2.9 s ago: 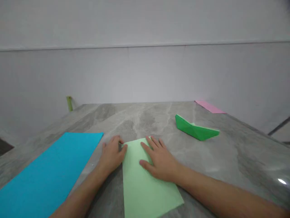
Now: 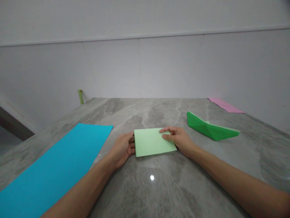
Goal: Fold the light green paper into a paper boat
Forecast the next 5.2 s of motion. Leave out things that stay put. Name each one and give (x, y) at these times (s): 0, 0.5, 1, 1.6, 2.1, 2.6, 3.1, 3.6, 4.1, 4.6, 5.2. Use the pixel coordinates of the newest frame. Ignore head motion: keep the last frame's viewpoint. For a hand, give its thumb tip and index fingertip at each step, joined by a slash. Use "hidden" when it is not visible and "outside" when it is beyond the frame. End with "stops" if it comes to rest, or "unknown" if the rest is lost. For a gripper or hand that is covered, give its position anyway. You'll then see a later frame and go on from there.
left hand: (137, 132)/(143, 134) (135, 137)/(136, 130) (137, 138)/(138, 131) (138, 144)/(139, 135) (140, 150)/(142, 136) (140, 149)/(142, 136) (140, 148)/(141, 135) (139, 148)/(141, 135) (139, 147)/(141, 135) (140, 149)/(141, 135) (138, 148)/(147, 142)

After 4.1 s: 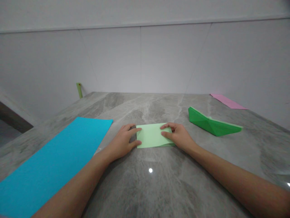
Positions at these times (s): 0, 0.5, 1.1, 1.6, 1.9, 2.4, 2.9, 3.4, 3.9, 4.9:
left hand: (139, 141)/(141, 129) (140, 143)/(141, 130) (139, 142)/(147, 137) (131, 145)/(151, 144) (131, 146)/(151, 144) (130, 148)/(154, 146) (130, 148)/(154, 145) (151, 153)/(159, 141) (141, 142)/(153, 136) (140, 143)/(143, 130)
right hand: (163, 133)/(161, 130) (163, 133)/(161, 130) (167, 131)/(163, 128) (168, 132)/(165, 124) (169, 132)/(165, 125) (167, 131)/(166, 121) (158, 140)/(154, 139) (157, 140)/(154, 141) (157, 141)/(159, 146) (159, 141)/(150, 144)

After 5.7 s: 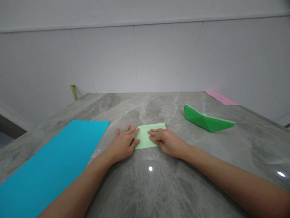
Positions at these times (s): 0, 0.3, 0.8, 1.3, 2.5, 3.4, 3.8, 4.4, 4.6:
right hand: (153, 140)/(148, 144) (154, 141)/(148, 144) (163, 125)/(166, 128) (163, 127)/(167, 133) (162, 132)/(167, 137) (162, 132)/(167, 137) (162, 132)/(167, 137) (162, 128)/(167, 129) (162, 128)/(160, 124)

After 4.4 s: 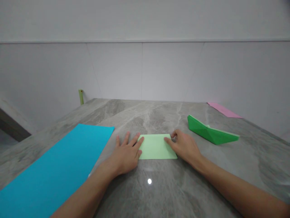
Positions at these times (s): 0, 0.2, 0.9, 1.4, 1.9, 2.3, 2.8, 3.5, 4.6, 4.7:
right hand: (167, 137)/(172, 138) (167, 137)/(165, 133) (157, 156)/(143, 157) (155, 155)/(144, 154) (156, 155)/(146, 154) (156, 155)/(146, 155) (146, 138)/(142, 128) (142, 117)/(140, 116) (159, 118)/(160, 114) (164, 118)/(165, 113)

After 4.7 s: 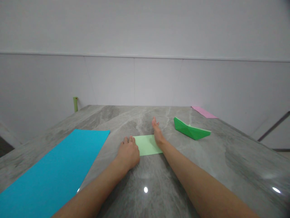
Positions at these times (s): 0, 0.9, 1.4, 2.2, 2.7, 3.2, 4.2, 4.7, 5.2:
light green paper sheet: (145, 145) (146, 140) (144, 146) (144, 155) (144, 153) (145, 157) (144, 172) stops
left hand: (134, 149)/(135, 139) (135, 136)/(125, 127) (140, 138)/(140, 141) (139, 136)/(138, 143) (139, 136)/(141, 136) (140, 136)/(141, 138) (141, 143)/(142, 146) (141, 142)/(143, 145) (141, 142)/(143, 144)
right hand: (153, 120)/(155, 117) (150, 134)/(150, 137) (150, 134)/(150, 139) (150, 134)/(154, 143) (150, 134)/(152, 142) (150, 135)/(152, 144) (141, 146)/(149, 153) (143, 145)/(150, 151) (144, 145)/(151, 151)

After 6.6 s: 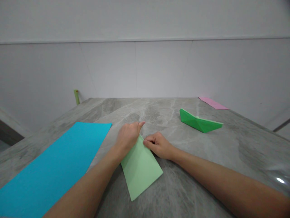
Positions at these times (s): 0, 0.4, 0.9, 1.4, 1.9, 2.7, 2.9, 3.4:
light green paper sheet: (138, 164) (132, 157) (131, 158) (123, 155) (130, 146) (143, 131) (142, 133) (141, 145)
left hand: (143, 124)/(138, 131) (136, 119)/(133, 127) (137, 120)/(132, 126) (140, 126)/(133, 137) (147, 127)/(145, 125) (138, 126)/(139, 130) (136, 125)/(136, 131) (137, 125)/(136, 135)
right hand: (145, 144)/(154, 149) (145, 148)/(155, 153) (148, 150)/(156, 157) (154, 161)/(158, 168) (140, 149)/(151, 158) (148, 134)/(146, 139) (146, 135)/(149, 143) (149, 130)/(150, 138)

